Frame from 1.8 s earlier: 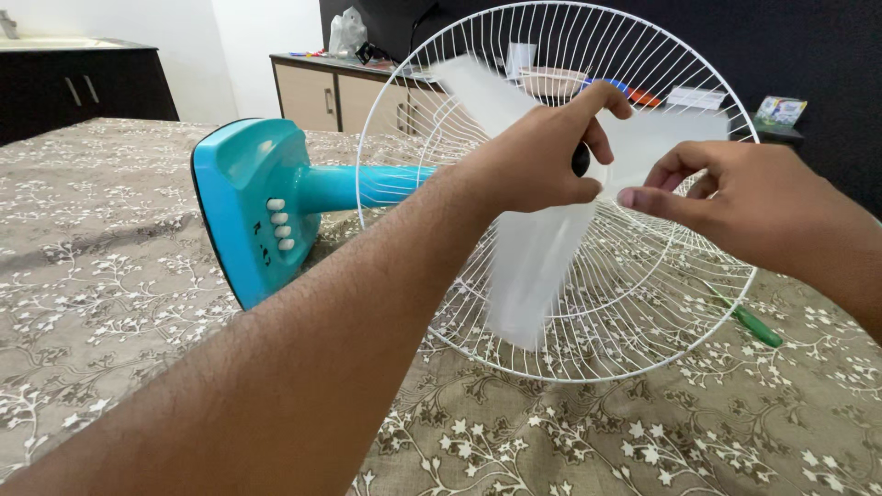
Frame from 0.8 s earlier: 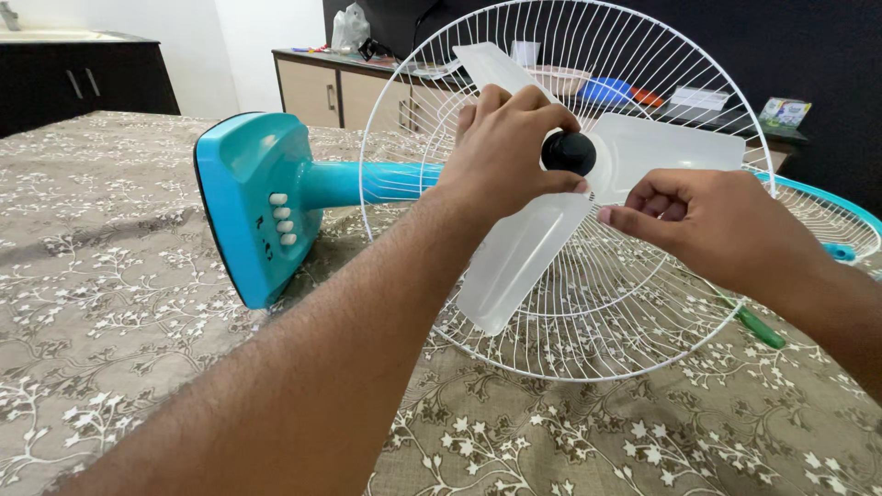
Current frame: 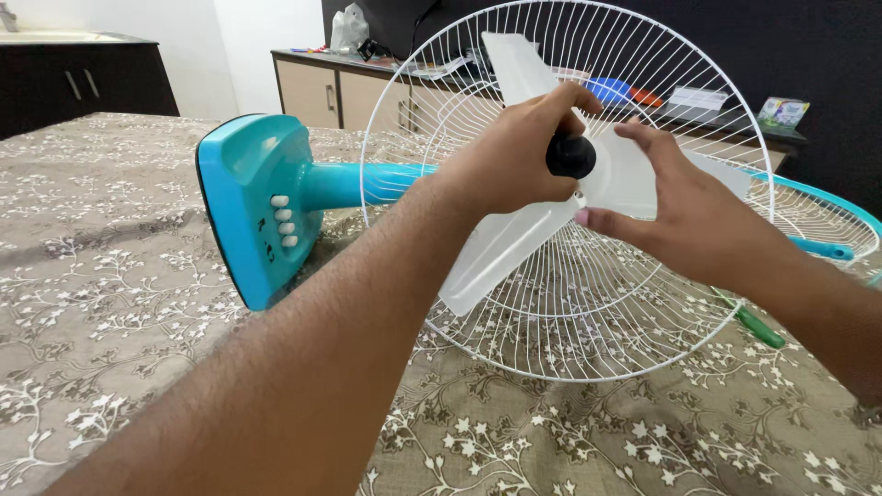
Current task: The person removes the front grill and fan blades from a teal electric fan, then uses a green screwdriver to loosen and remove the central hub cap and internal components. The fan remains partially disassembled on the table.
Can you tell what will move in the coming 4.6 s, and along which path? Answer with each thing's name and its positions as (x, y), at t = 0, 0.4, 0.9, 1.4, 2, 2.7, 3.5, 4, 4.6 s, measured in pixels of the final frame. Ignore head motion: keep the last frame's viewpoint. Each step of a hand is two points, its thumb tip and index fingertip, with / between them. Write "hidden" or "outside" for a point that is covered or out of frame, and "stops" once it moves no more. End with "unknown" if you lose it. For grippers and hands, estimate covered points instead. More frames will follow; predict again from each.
black round hub cap: (572, 156) (575, 152) (583, 156) (580, 152) (580, 159) (698, 147) (717, 302) (708, 298) (708, 298)
translucent three-blade fan propeller: (572, 171) (573, 170) (575, 172) (577, 175) (578, 175) (576, 168) (567, 158) stops
left hand: (567, 187)/(592, 113) (584, 173)/(595, 107) (612, 189)/(621, 106) (579, 179)/(606, 96) (581, 189)/(611, 92) (655, 127)/(622, 50) (575, 152)/(535, 150) (566, 151)/(548, 156) (566, 151)/(546, 151)
right hand: (585, 224)/(627, 134) (593, 236)/(645, 165) (615, 225)/(667, 250) (608, 250)/(652, 265) (612, 221)/(662, 176) (720, 161)/(712, 165) (719, 323)/(730, 303) (776, 229)/(789, 226) (733, 192)/(754, 184)

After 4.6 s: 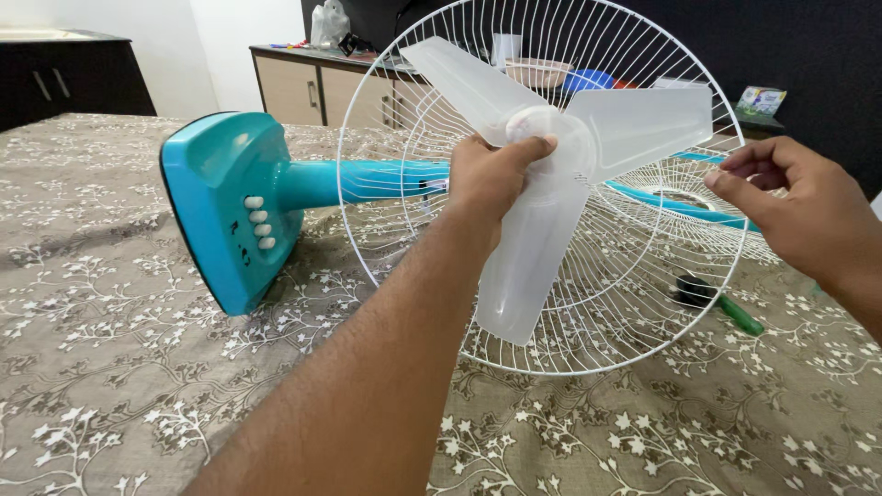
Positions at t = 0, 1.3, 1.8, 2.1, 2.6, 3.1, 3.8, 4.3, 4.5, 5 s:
translucent three-blade fan propeller: (549, 147) hidden (736, 182) (728, 197) stops
white plastic lock nut: hidden (537, 164) (537, 164) (537, 164) (537, 164) (537, 164) (542, 167) (547, 172) stops
left hand: (549, 147)/(530, 147) (345, 119)/(338, 137) (347, 148)/(376, 174) (347, 146)/(374, 174) (350, 150)/(365, 174) (353, 154)/(359, 183) (548, 193)/(542, 147) (552, 192)/(542, 145) (552, 194)/(543, 145) (556, 193)/(550, 150)

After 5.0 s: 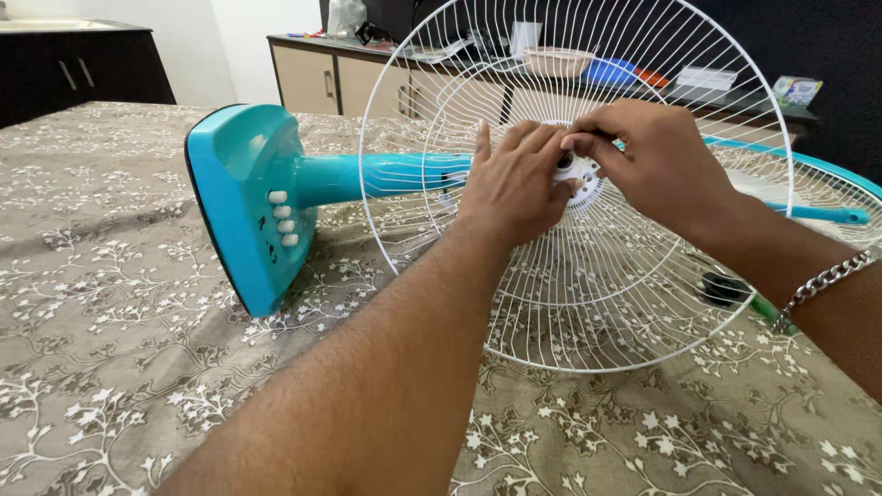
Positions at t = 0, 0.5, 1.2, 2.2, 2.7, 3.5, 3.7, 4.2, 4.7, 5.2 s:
white plastic lock nut: (566, 165) (565, 167) hidden (580, 156) (581, 188) (573, 179) stops
white wire rear grill: (568, 175) (564, 176) (562, 168) (583, 167) (588, 200) (585, 195) stops
left hand: (573, 183)/(567, 138) (579, 174)/(565, 130) (572, 169)/(555, 134) (568, 186)/(579, 124) (596, 219)/(581, 151) (590, 213)/(586, 167) (596, 212)/(581, 171) (599, 203)/(583, 149) (601, 212)/(569, 161) (595, 207)/(592, 146)
right hand: (572, 144)/(573, 131) (567, 143)/(567, 127) (571, 146)/(568, 129) (598, 129)/(593, 108) (601, 170)/(594, 150) (602, 177)/(592, 150) (601, 174)/(590, 149) (595, 182)/(594, 149) (593, 161)/(588, 140) (598, 153)/(588, 133)

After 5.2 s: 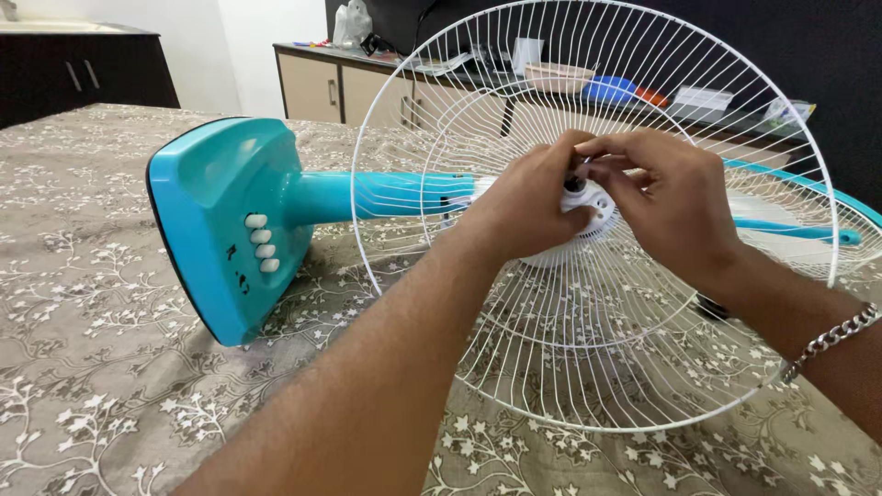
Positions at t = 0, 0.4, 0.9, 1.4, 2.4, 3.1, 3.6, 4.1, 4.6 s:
left hand: (593, 220)/(592, 160) (597, 223)/(575, 159) (589, 227)/(581, 169) (583, 238)/(583, 168) (596, 237)/(593, 164) (599, 207)/(573, 168) (595, 226)/(603, 158) (598, 209)/(578, 138) (579, 226)/(566, 144)
right hand: (596, 167)/(587, 146) (598, 169)/(588, 149) (594, 185)/(582, 164) (593, 193)/(581, 173) (594, 192)/(586, 172) (601, 192)/(591, 165) (597, 191)/(587, 169) (595, 188)/(585, 169) (593, 173)/(583, 157)

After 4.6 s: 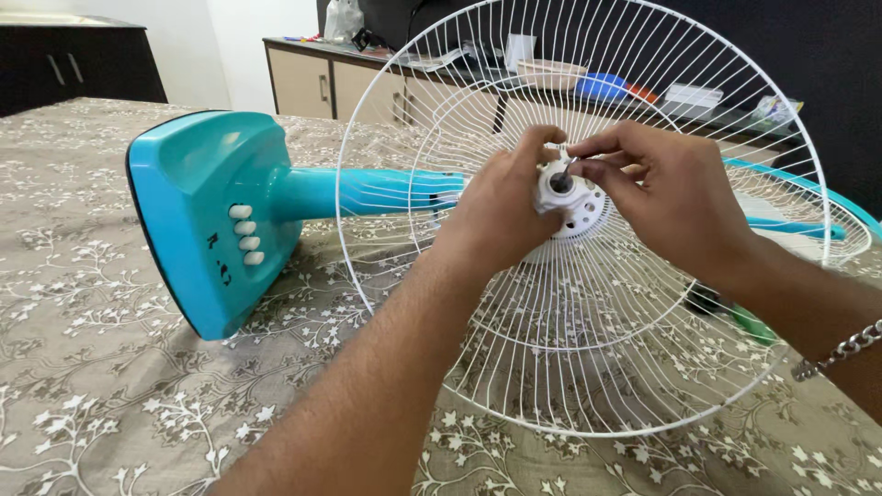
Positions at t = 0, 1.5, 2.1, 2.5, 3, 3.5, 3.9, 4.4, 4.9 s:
left hand: (572, 221)/(558, 138) (601, 199)/(563, 124) (581, 227)/(568, 160) (588, 221)/(519, 198) (565, 205)/(532, 139) (580, 221)/(554, 116) (587, 216)/(572, 95) (580, 220)/(558, 157) (592, 207)/(522, 193)

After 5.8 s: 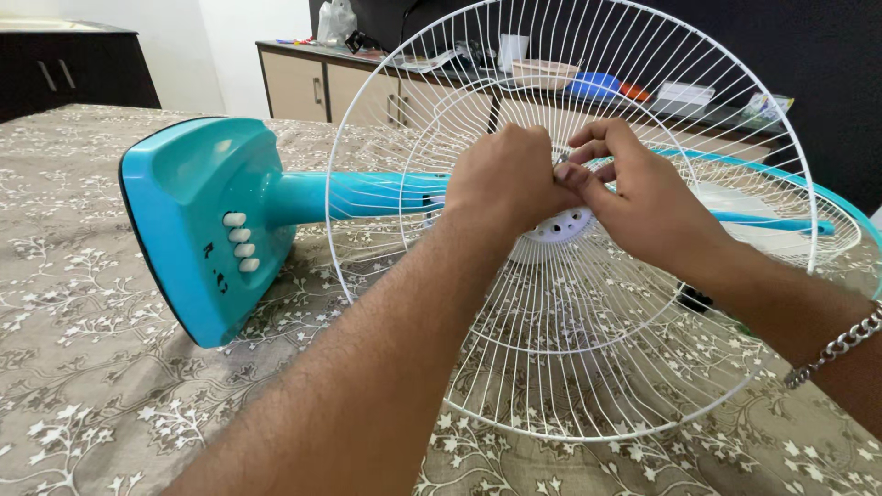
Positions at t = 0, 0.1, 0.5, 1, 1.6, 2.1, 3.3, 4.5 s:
white plastic lock nut: (558, 172) (557, 172) (555, 171) (637, 102) (802, 289) (732, 288) stops
white wire rear grill: (557, 203) (557, 203) (562, 205) (551, 200) (556, 197) (554, 197) (580, 196) (620, 112)
left hand: (583, 207)/(536, 173) (585, 205)/(536, 173) (567, 230)/(542, 163) (561, 183)/(550, 166) (567, 186)/(551, 172) (564, 179)/(550, 172) (564, 196)/(583, 112) (534, 10)/outside
right hand: (563, 173)/(577, 147) (563, 170)/(576, 149) (570, 161)/(571, 158) (667, 96)/(666, 92) (828, 286)/(821, 279) (835, 229)/(759, 240) (810, 215)/(778, 201) (841, 199)/(811, 215)

